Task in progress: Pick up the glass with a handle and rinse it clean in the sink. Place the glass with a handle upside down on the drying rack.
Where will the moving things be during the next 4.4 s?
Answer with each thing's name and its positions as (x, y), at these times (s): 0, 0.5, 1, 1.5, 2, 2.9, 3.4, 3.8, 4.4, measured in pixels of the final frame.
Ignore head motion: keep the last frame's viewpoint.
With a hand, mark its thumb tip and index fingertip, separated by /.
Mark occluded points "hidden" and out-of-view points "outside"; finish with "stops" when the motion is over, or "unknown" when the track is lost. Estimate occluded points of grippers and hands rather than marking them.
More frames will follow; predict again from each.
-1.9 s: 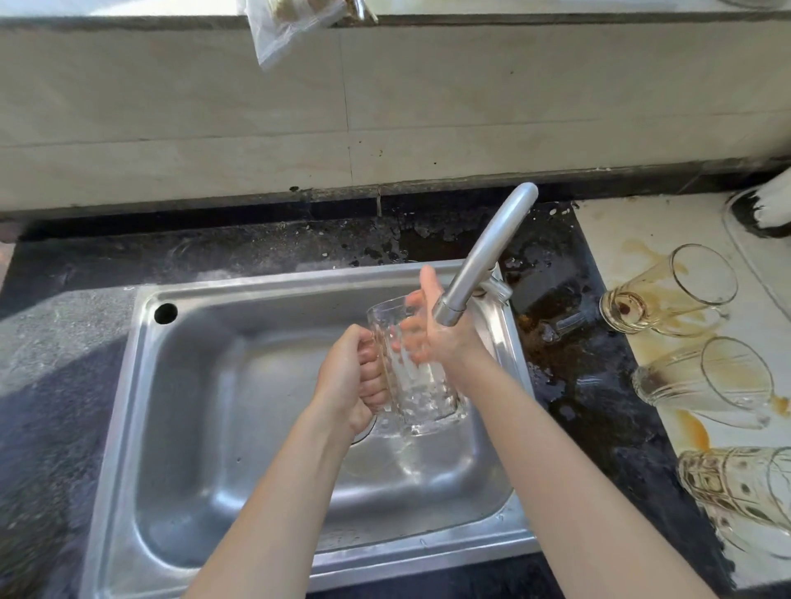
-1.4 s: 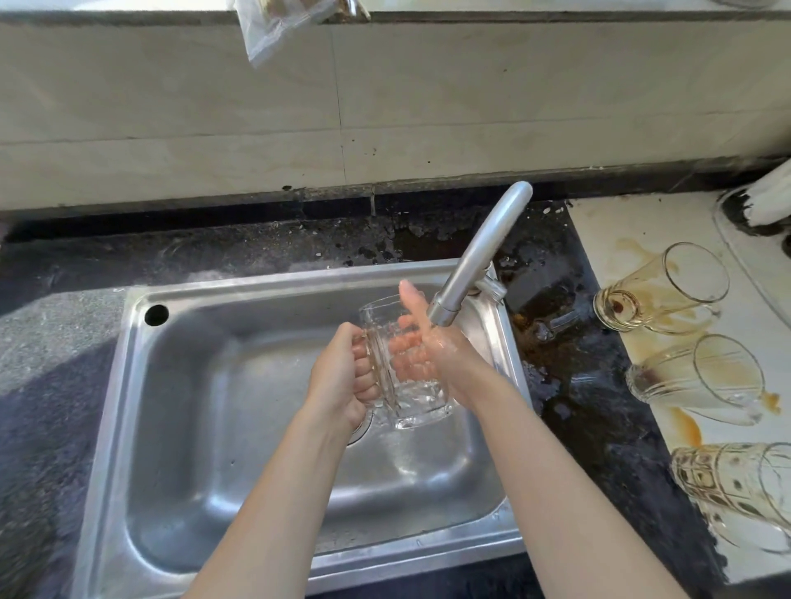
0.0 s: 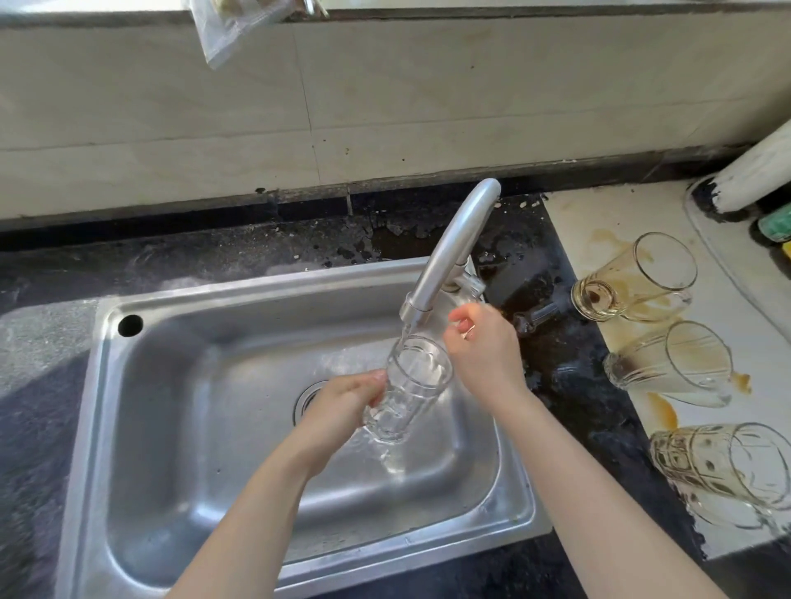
clear paneled glass mug: (405, 389) (399, 403) (407, 388) (432, 399) (413, 421) outside hidden hidden hidden
metal faucet lever: (472, 285) (469, 283) (482, 303) (475, 281) stops
left hand: (388, 375)/(382, 402) (356, 370)/(355, 403) (375, 397)/(376, 402) (413, 408)/(412, 428) (403, 419)/(422, 455) outside unknown
right hand: (454, 323)/(451, 316) (474, 282)/(473, 288) (466, 311)/(471, 294) (423, 373)/(454, 332) (407, 387)/(457, 329) outside unknown

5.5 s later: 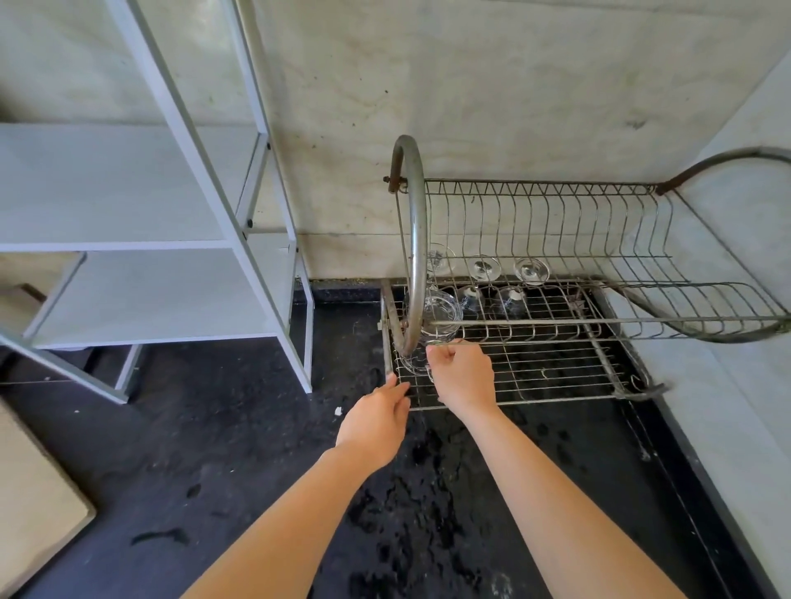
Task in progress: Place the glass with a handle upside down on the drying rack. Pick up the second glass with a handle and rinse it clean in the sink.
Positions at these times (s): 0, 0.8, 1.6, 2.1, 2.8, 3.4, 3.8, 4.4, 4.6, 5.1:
clear paneled glass mug: (431, 331) (406, 359) hidden hidden hidden hidden hidden hidden hidden hidden
left hand: (407, 395)/(410, 376) (203, 474)/(222, 446) unknown
right hand: (431, 344)/(430, 374) (260, 453)/(275, 440) outside outside unknown

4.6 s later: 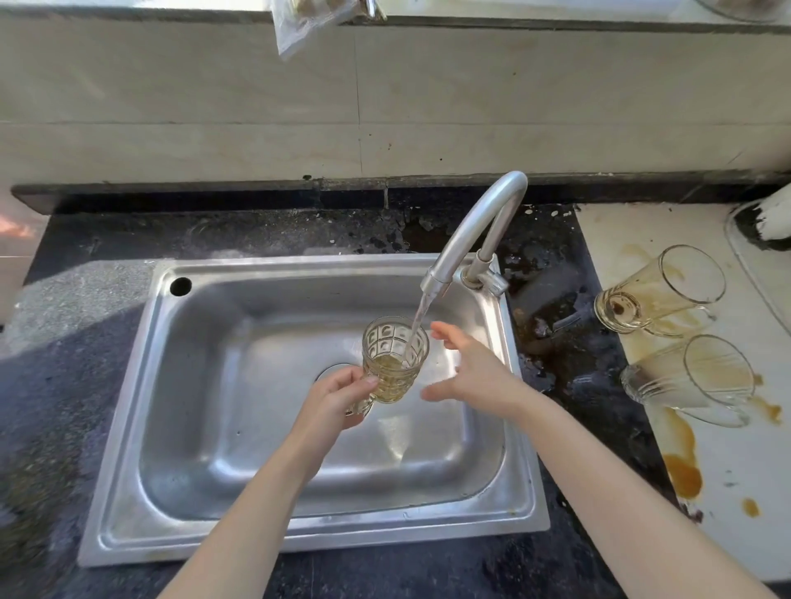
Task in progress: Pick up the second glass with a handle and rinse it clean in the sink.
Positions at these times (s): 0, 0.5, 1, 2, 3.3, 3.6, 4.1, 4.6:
square-patterned glass mug: (394, 358) (421, 344) (386, 355) (385, 369) (375, 316) (389, 315) (395, 316) (424, 340)
left hand: (378, 381)/(370, 392) (394, 369)/(380, 377) (368, 370)/(370, 376) (362, 348)/(381, 367) (348, 319)/(354, 344) (365, 332)/(360, 350) (381, 329)/(390, 340) (392, 298)/(405, 317)
right hand: (418, 393)/(427, 326) (407, 381)/(415, 327) (385, 391)/(393, 343) (378, 364)/(389, 349) (402, 291)/(396, 324) (415, 284)/(393, 291) (397, 291)/(392, 294) (443, 290)/(410, 315)

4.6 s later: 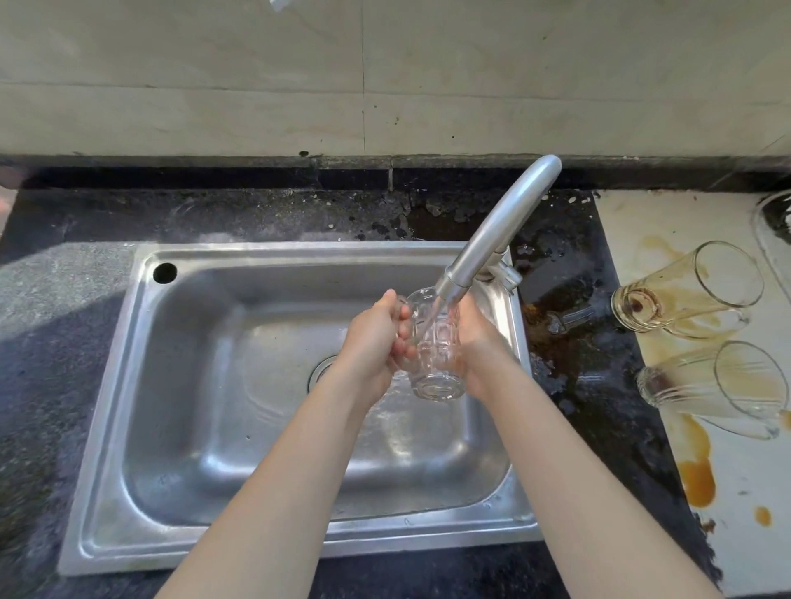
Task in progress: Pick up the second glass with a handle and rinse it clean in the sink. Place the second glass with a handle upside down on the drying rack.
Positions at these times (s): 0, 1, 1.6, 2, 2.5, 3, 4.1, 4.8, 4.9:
square-patterned glass mug: (435, 345) (409, 346) (414, 365) (420, 355) (408, 343) (413, 349) (478, 488) hidden hidden
left hand: (397, 293)/(413, 315) (378, 321)/(370, 347) (392, 334)/(370, 355) (389, 345)/(363, 362) (386, 366)/(378, 368) (402, 372)/(388, 392) (416, 421)/(421, 447) outside outside
right hand: (453, 285)/(417, 312) (454, 282)/(410, 300) (487, 302)/(483, 284) (509, 285)/(506, 274) (522, 262)/(512, 277) (412, 332)/(447, 311) (494, 522)/(498, 532) outside unknown

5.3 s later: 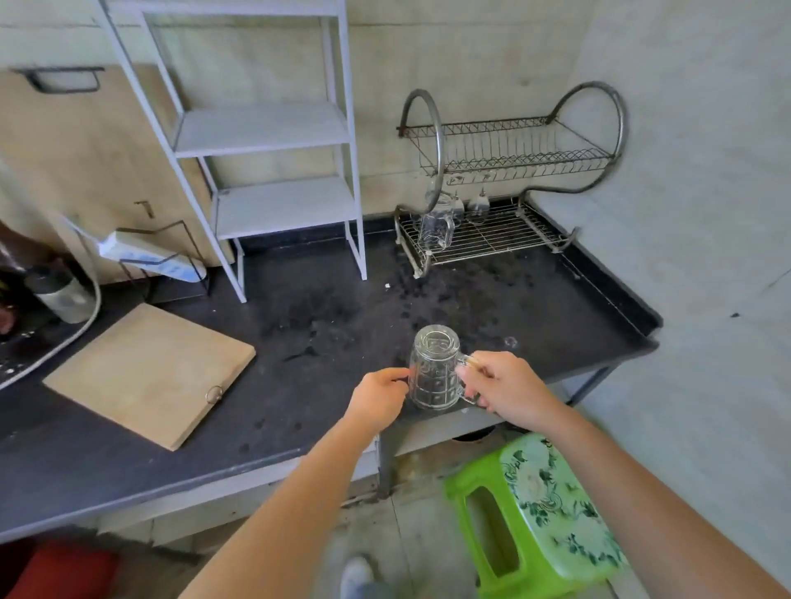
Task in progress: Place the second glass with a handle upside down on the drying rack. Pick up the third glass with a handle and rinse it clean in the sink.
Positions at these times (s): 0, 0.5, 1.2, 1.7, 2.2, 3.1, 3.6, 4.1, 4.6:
square-patterned glass mug: (435, 367) (492, 238) (470, 201) (469, 204) (472, 209) hidden hidden hidden hidden
left hand: (396, 383)/(414, 373) (429, 262)/(430, 257) (432, 246)/(430, 251) (432, 245)/(432, 249) (417, 252)/(416, 253) outside outside outside outside
right hand: (459, 367)/(476, 390) (506, 248)/(510, 270) (475, 211)/(478, 231) (473, 218)/(476, 231) (461, 253)/(464, 252) outside outside outside outside

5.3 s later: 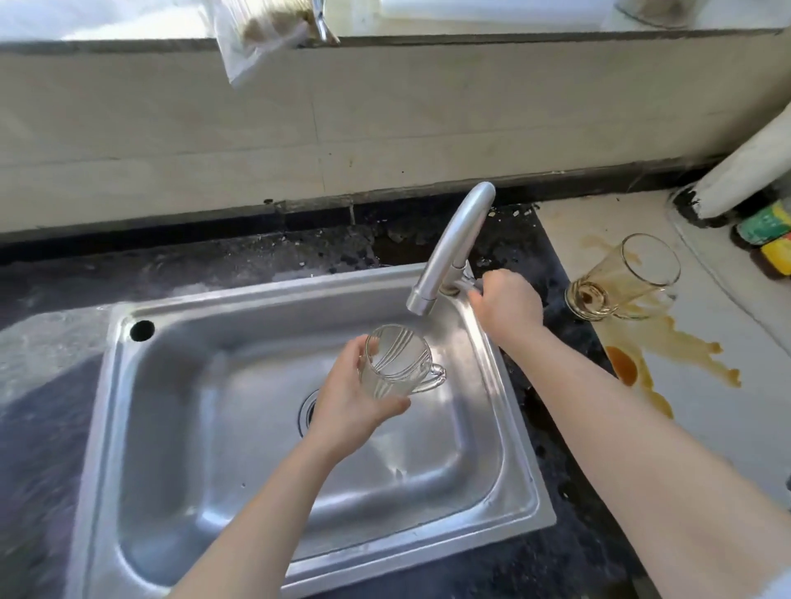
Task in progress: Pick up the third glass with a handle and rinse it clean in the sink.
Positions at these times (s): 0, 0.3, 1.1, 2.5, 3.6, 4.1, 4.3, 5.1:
ribbed glass mug: (395, 362) (397, 361) (388, 360) (393, 374) (411, 350) (402, 347) (395, 343) (369, 344)
left hand: (407, 404)/(383, 347) (416, 402)/(386, 344) (408, 398)/(381, 339) (365, 333)/(392, 340) (413, 321)/(394, 311) (388, 297)/(424, 314) (385, 288)/(385, 316) (333, 327)/(345, 344)
right hand: (473, 284)/(484, 286) (481, 287)/(481, 290) (440, 338)/(425, 348) (423, 350)/(438, 377) (442, 314)/(440, 339) (433, 297)/(437, 316) (423, 318)/(430, 324) (384, 295)/(386, 314)

